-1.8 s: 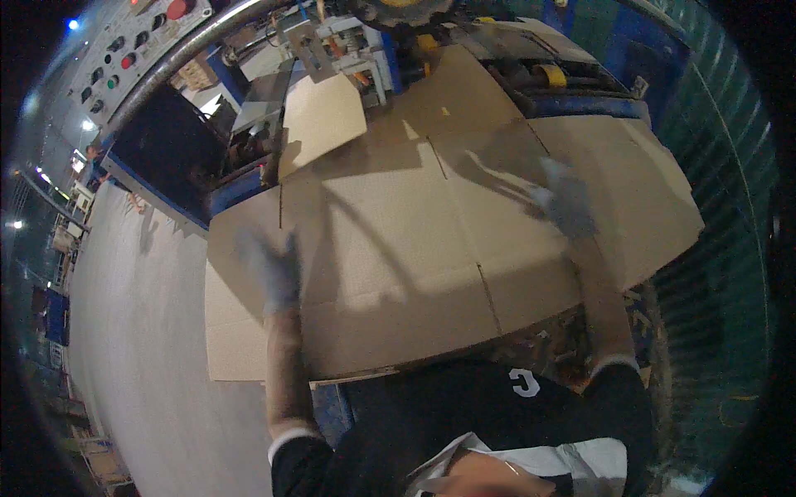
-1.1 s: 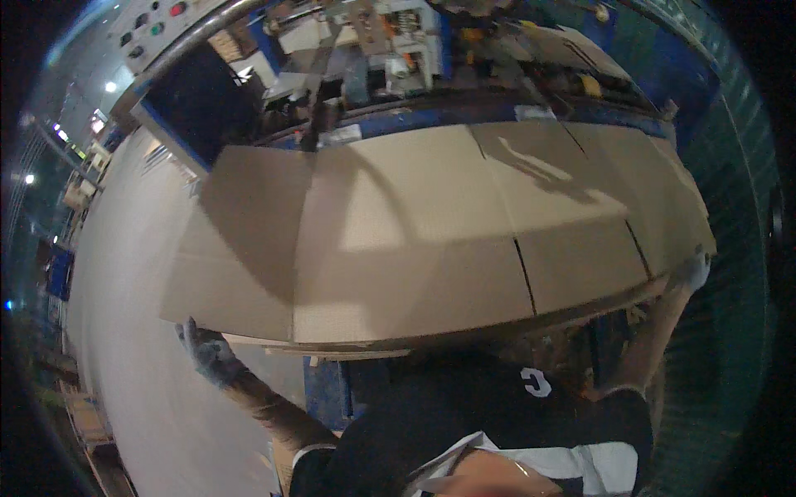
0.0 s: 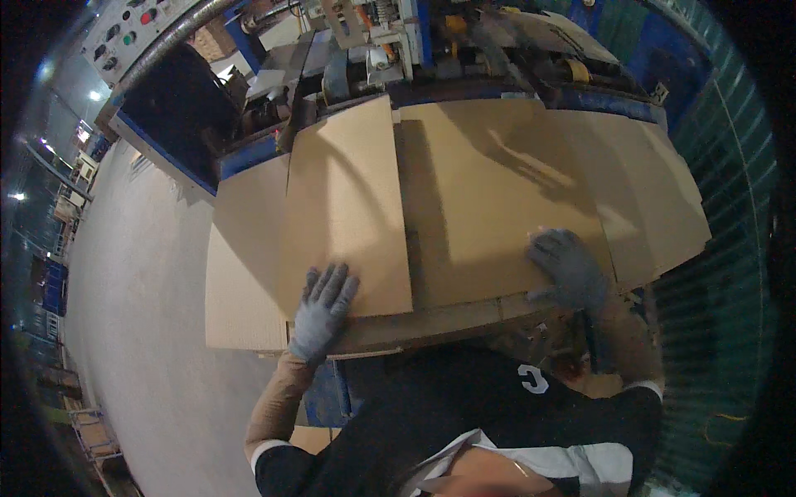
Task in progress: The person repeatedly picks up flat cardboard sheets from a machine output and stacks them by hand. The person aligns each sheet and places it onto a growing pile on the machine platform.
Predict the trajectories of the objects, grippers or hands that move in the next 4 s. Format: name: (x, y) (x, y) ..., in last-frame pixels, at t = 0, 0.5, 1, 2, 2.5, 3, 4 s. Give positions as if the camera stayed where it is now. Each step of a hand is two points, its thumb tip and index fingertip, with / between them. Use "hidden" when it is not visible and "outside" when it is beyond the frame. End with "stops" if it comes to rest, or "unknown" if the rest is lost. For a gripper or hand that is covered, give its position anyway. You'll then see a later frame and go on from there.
slotted brown cardboard sheet: (438, 205) (411, 102) (340, 49) hidden hidden hidden hidden
slotted brown cardboard sheet: (249, 261) (249, 261) (425, 221) (437, 211) (442, 227) (441, 175) hidden
slotted brown cardboard sheet: hidden hidden hidden hidden (645, 204) (645, 204) (547, 208)
left hand: (343, 306)/(356, 276) (342, 174)/(316, 143) (223, 314)/(216, 326) (186, 301)/(186, 290) (342, 331)/(356, 303) (332, 265)/(341, 233) (231, 300)/(219, 299)
right hand: (532, 298)/(532, 251) (505, 166)/(515, 136) (655, 234)/(661, 228) (687, 223)/(695, 212) (541, 326)/(531, 307) (533, 264)/(537, 209) (698, 256)/(698, 254)

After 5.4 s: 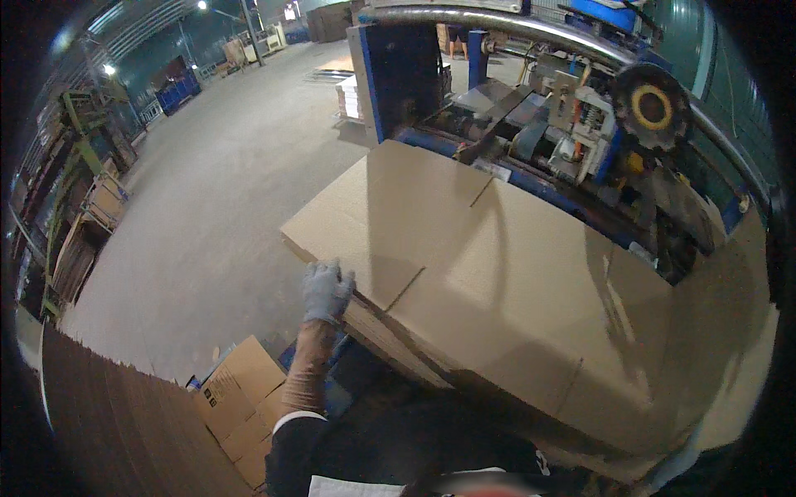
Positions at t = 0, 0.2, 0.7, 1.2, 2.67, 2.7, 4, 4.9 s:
slotted brown cardboard sheet: (535, 292) (511, 286) (517, 297) (541, 298) hidden hidden hidden hidden
slotted brown cardboard sheet: hidden hidden (360, 207) (360, 207) (519, 298) (522, 294) (559, 230) hidden
slotted brown cardboard sheet: hidden hidden hidden hidden hidden hidden (507, 316) (516, 299)
left hand: (349, 270)/(333, 261) (323, 254)/(318, 243) (365, 278)/(369, 251) (420, 326)/(449, 314) (278, 208)/(274, 203) (275, 207)/(271, 201) (489, 239)/(504, 206) (321, 208)/(308, 206)
right hand: (701, 403)/(708, 389) (688, 376)/(697, 361) (548, 439)/(562, 418) (527, 422)/(550, 393) (676, 439)/(685, 439) (682, 438)/(691, 437) (595, 322)/(615, 297) (640, 439)/(655, 443)

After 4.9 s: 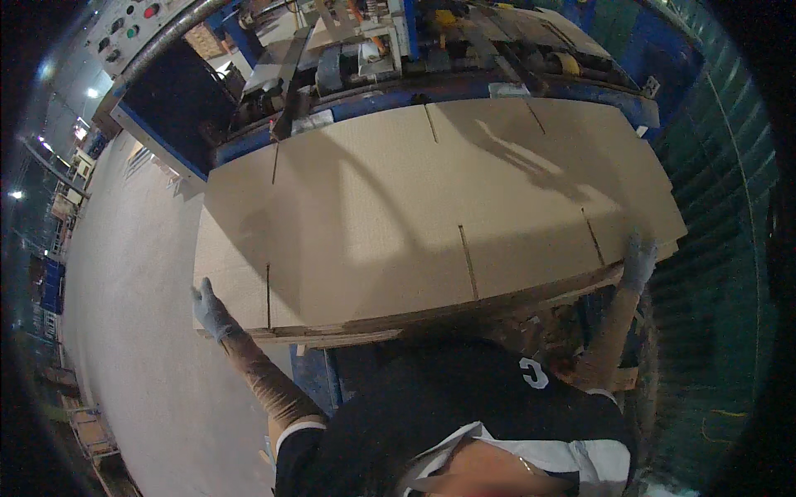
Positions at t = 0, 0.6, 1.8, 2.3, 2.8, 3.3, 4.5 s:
slotted brown cardboard sheet: (417, 211) (409, 195) (420, 169) (408, 91) (336, 37) hidden hidden
slotted brown cardboard sheet: hidden hidden (436, 282) (436, 282) (425, 209) (416, 219) (404, 202)
left hand: (203, 278)/(194, 284) (161, 289)/(163, 302) (319, 261)/(325, 228) (326, 163)/(290, 134) (208, 300)/(198, 315) (246, 309)/(232, 292) (282, 202)/(278, 207)
right hand: (628, 236)/(645, 230) (686, 159)/(685, 155) (543, 244)/(542, 201) (531, 154)/(537, 137) (679, 223)/(683, 218) (570, 303)/(571, 284) (385, 185)/(389, 196)

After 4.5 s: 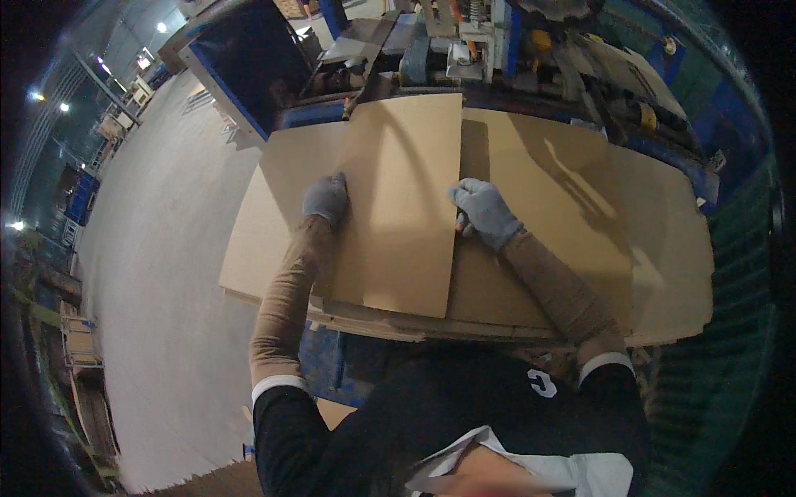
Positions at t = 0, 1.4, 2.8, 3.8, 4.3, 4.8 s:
slotted brown cardboard sheet: (460, 211) (489, 130) hidden hidden hidden hidden
slotted brown cardboard sheet: (665, 248) (665, 248) (493, 232) (481, 154) (487, 123) (488, 129)
slotted brown cardboard sheet: hidden hidden hidden (459, 264) (459, 264) (462, 243)
left hand: (340, 179)/(334, 182) (403, 169)/(406, 135) (229, 268)/(231, 257) (397, 206)/(403, 169) (418, 150)/(399, 119) (250, 254)/(237, 263)
right hand: (449, 191)/(449, 202) (593, 209)/(604, 183) (720, 307)/(733, 297) (553, 247)/(563, 208) (563, 190)/(566, 169) (682, 300)/(683, 294)

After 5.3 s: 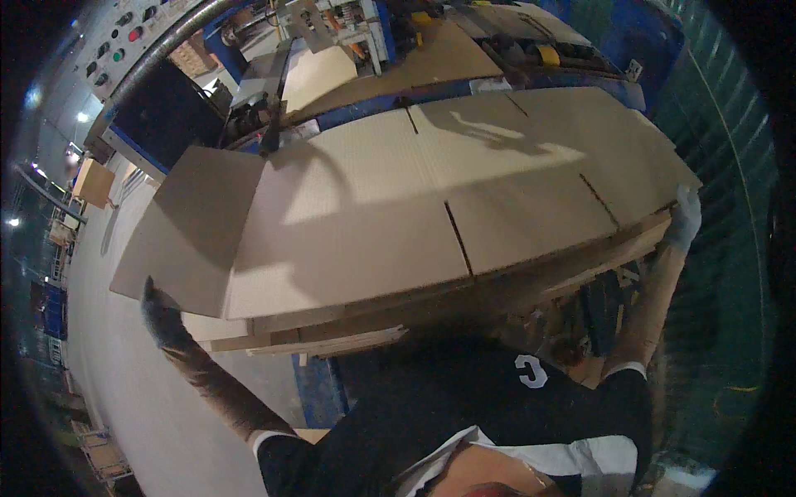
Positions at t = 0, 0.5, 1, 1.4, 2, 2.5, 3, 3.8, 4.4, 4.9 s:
slotted brown cardboard sheet: (404, 199) (402, 211) (411, 219) (410, 201) (396, 120) (415, 54) hidden hidden hidden hidden
slotted brown cardboard sheet: hidden hidden (225, 251) (225, 251) (225, 251) (225, 251) (408, 199) (429, 197) (393, 114) (310, 58)
slotted brown cardboard sheet: hidden hidden hidden hidden hidden hidden hidden (236, 260) (236, 260) (393, 223)
left hand: (156, 286)/(157, 271) (219, 311)/(213, 296) (272, 330)/(257, 301) (333, 312)/(341, 282) (318, 192)/(308, 165) (233, 212)/(203, 206) (180, 337)/(185, 330) (346, 307)/(355, 274) (324, 189)/(317, 154) (265, 320)/(231, 332)
right hand: (678, 187)/(683, 182) (616, 238)/(632, 223) (562, 310)/(552, 295) (540, 296)/(529, 268) (500, 172)/(499, 136) (566, 152)/(574, 143) (660, 188)/(668, 182) (548, 281)/(535, 268) (511, 156)/(510, 130) (502, 136)/(501, 121)

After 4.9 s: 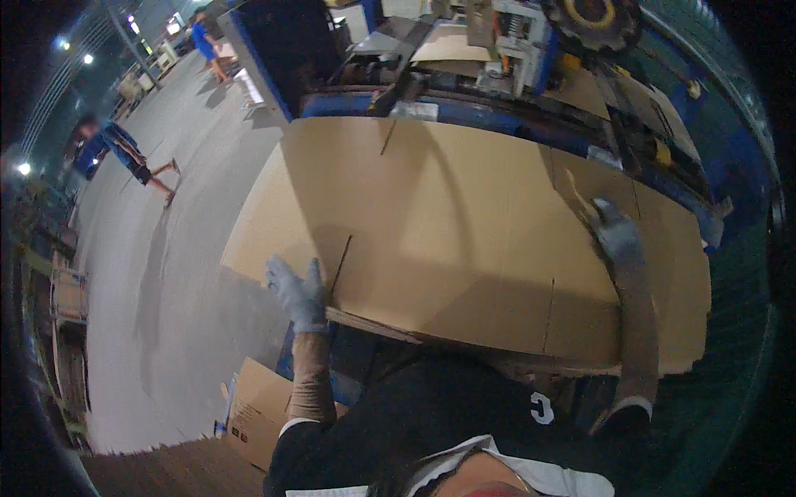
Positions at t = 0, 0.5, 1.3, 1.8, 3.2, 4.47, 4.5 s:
slotted brown cardboard sheet: (473, 236) (431, 231) (424, 234) (426, 204) (522, 266) (499, 256) (500, 253)
left hand: (311, 259)/(272, 254) (379, 289)/(340, 269) (362, 290)/(333, 272) (247, 265)/(279, 214) (219, 234)/(220, 219) (379, 308)/(403, 284) (380, 307)/(403, 283)
right hand: (590, 207)/(595, 193) (581, 186)/(584, 175) (613, 140)/(610, 135) (638, 308)/(640, 295) (672, 361)/(676, 362) (542, 371)/(549, 350) (542, 371)/(549, 347)

